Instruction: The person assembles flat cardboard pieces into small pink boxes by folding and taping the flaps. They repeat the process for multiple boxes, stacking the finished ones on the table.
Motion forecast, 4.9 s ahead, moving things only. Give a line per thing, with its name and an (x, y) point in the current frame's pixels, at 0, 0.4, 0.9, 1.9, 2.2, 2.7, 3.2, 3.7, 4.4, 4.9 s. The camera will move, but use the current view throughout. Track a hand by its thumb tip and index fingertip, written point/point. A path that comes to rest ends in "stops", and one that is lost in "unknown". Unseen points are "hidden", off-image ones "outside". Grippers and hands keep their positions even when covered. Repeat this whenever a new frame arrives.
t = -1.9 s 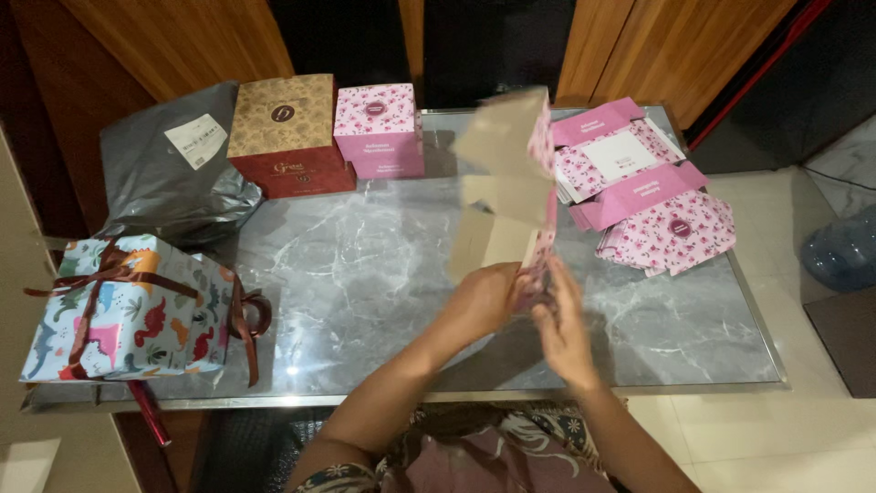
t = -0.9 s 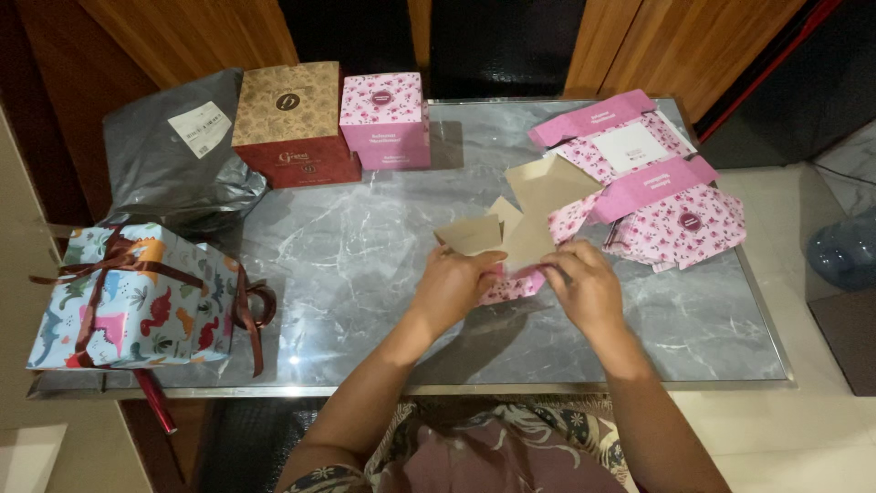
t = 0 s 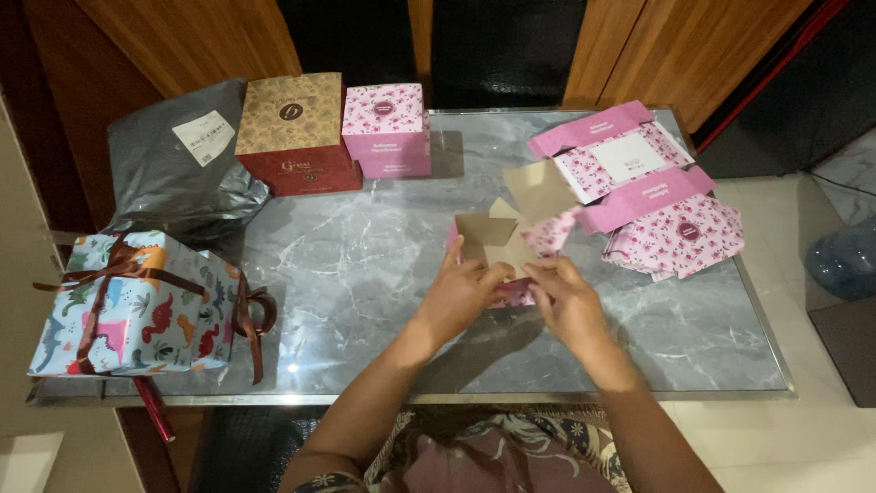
pink floral cardboard box: (511, 244) (538, 225) (524, 261) (482, 236) (485, 236) (496, 241) (525, 237) (480, 286) (489, 274) (492, 273)
left hand: (508, 294)/(507, 275) (525, 301)/(521, 285) (454, 251)/(486, 231) (487, 264)/(504, 264) (488, 261)/(497, 252) (493, 267)/(512, 267) (521, 325)/(525, 302) (441, 304)/(422, 236) (450, 300)/(410, 246) (451, 284)/(445, 262)
right hand: (530, 290)/(526, 266) (531, 294)/(526, 278) (528, 298)/(558, 262) (557, 252)/(536, 244) (537, 259)/(540, 254) (532, 264)/(537, 263) (528, 259)/(527, 243) (529, 316)/(512, 314) (541, 301)/(564, 248) (527, 290)/(536, 256)

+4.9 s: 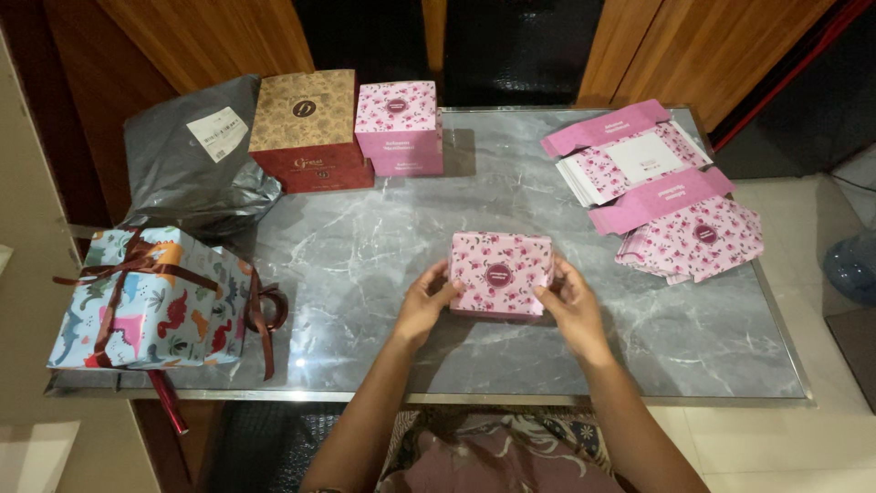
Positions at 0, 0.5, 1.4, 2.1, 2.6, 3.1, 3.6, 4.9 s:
pink floral cardboard box: (501, 274) (496, 276) (528, 279) (490, 281) (485, 275) (492, 277) (495, 278) (506, 289)
left hand: (460, 284)/(454, 261) (457, 283)/(466, 278) (490, 310)/(477, 257) (466, 313)/(437, 237) (462, 311)/(439, 239) (465, 296)/(450, 232) (466, 279)/(454, 230) (476, 281)/(465, 247)
right hand: (536, 291)/(546, 257) (533, 287)/(539, 259) (559, 301)/(568, 267) (527, 324)/(549, 296) (523, 319)/(548, 289) (526, 304)/(544, 248) (528, 288)/(541, 248) (531, 290)/(541, 270)

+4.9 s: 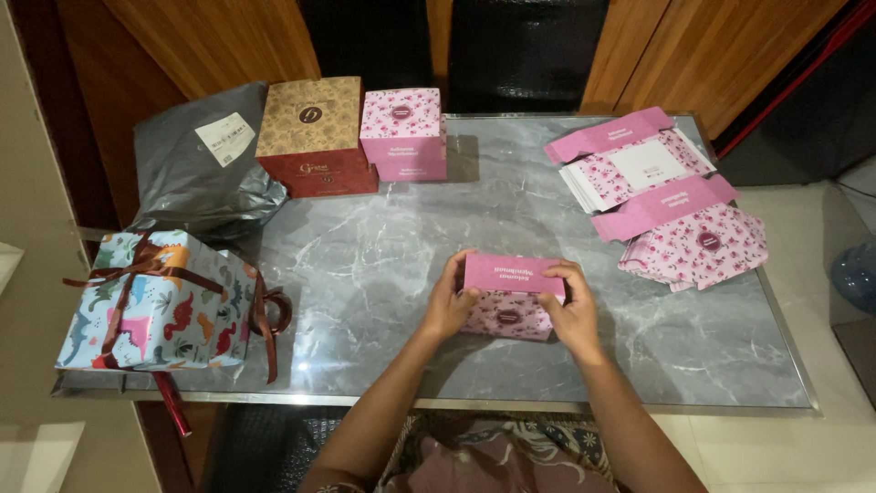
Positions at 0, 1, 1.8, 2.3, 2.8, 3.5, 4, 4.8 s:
pink floral cardboard box: (512, 293) (441, 111) (398, 90) stops
pink floral cardboard box blank: (662, 197) (662, 197) (662, 197) (662, 197) (662, 197) (666, 185) (672, 216) (535, 247)
left hand: (482, 285)/(471, 251) (386, 168)/(370, 142) (362, 104)/(344, 92) (374, 125)/(333, 104) (538, 232)/(530, 192) (548, 276)/(555, 239) (546, 283)/(547, 241) (509, 348)/(515, 327)
right hand: (537, 295)/(547, 275) (484, 125)/(485, 116) (419, 113)/(442, 74) (440, 139)/(466, 92) (577, 235)/(589, 198) (663, 252)/(660, 239) (783, 245)/(773, 226) (572, 339)/(589, 305)

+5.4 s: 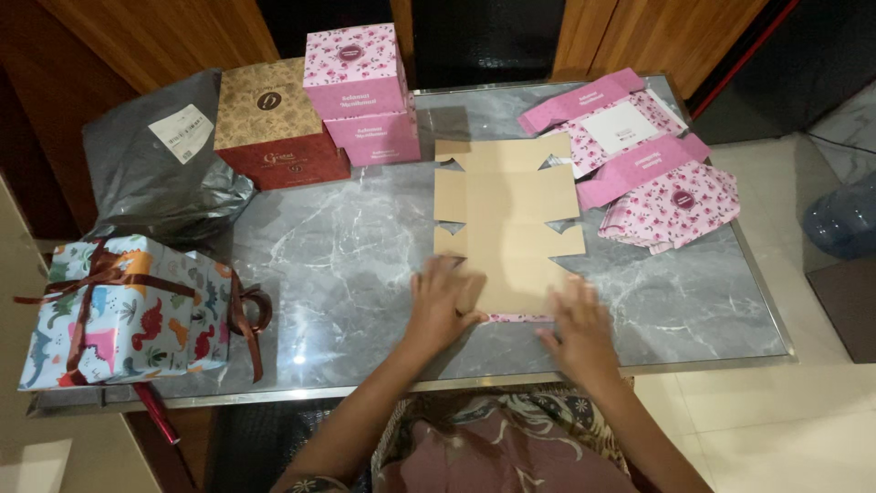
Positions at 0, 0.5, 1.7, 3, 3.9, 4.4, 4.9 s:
pink floral cardboard box blank: (508, 226) (505, 229) (502, 242) (500, 273) (496, 275) (500, 274) (491, 265)
left hand: (482, 325)/(476, 280) (508, 353)/(504, 286) (494, 304)/(486, 254) (449, 206)/(424, 178) (433, 172)/(430, 159) (450, 190)/(434, 166) (415, 194)/(423, 170)
right hand: (536, 330)/(554, 289) (513, 340)/(532, 283) (528, 268)/(528, 244) (535, 214)/(531, 208) (491, 230)/(481, 179) (545, 247)/(569, 196) (552, 320)/(558, 278)

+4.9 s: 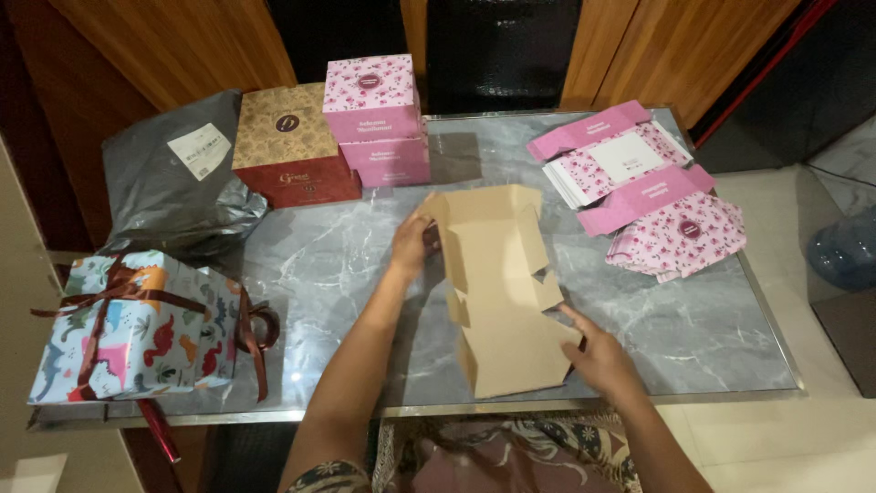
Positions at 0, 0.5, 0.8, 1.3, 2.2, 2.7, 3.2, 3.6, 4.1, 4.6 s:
pink floral cardboard box blank: (501, 290) (513, 275) (506, 264) (520, 269) (498, 248) (476, 233) (488, 221) (477, 243) (492, 239) (514, 224)
left hand: (427, 219)/(435, 196) (429, 311)/(420, 264) (415, 323)/(429, 288) (427, 318)/(432, 313) (481, 344)/(490, 333) (485, 305)/(485, 291) (504, 307)/(513, 308) (509, 257)/(518, 270) (533, 255)/(546, 257) (494, 263)/(526, 244)
right hand: (562, 347)/(568, 304) (561, 231)/(557, 205) (520, 202)/(510, 168) (553, 323)/(528, 293) (523, 284)/(522, 275) (512, 313)/(536, 279) (518, 315)/(557, 271) (528, 321)/(539, 288) (544, 307)/(554, 280) (593, 254)/(585, 254)

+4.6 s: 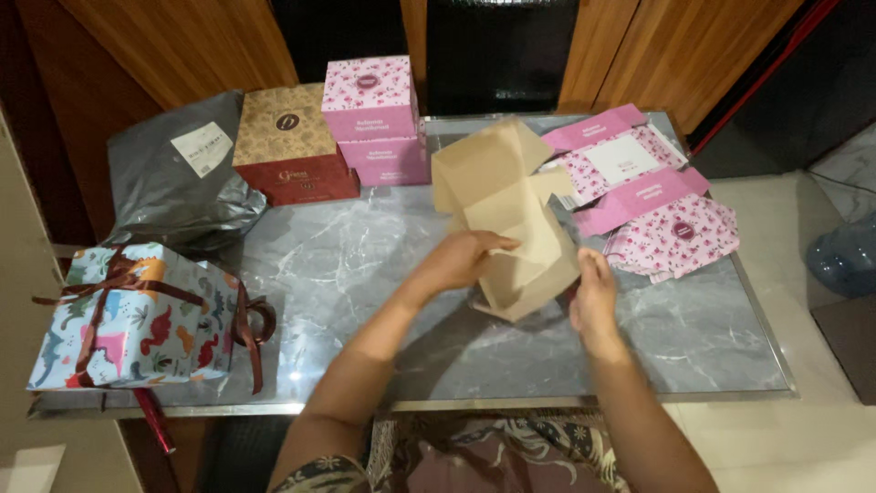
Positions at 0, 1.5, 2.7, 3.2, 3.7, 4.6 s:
pink floral cardboard box blank: (506, 222) (495, 245) (478, 245) (504, 229) (501, 230) (517, 244)
left hand: (486, 260)/(518, 242) (496, 267)/(490, 266) (498, 286)/(511, 274) (492, 213)/(502, 217) (495, 216)/(503, 218) (519, 244)/(528, 241)
right hand: (584, 253)/(576, 253) (536, 282)/(547, 282) (527, 288)/(532, 280) (520, 287)/(528, 273) (503, 305)/(514, 259) (530, 286)/(542, 252)

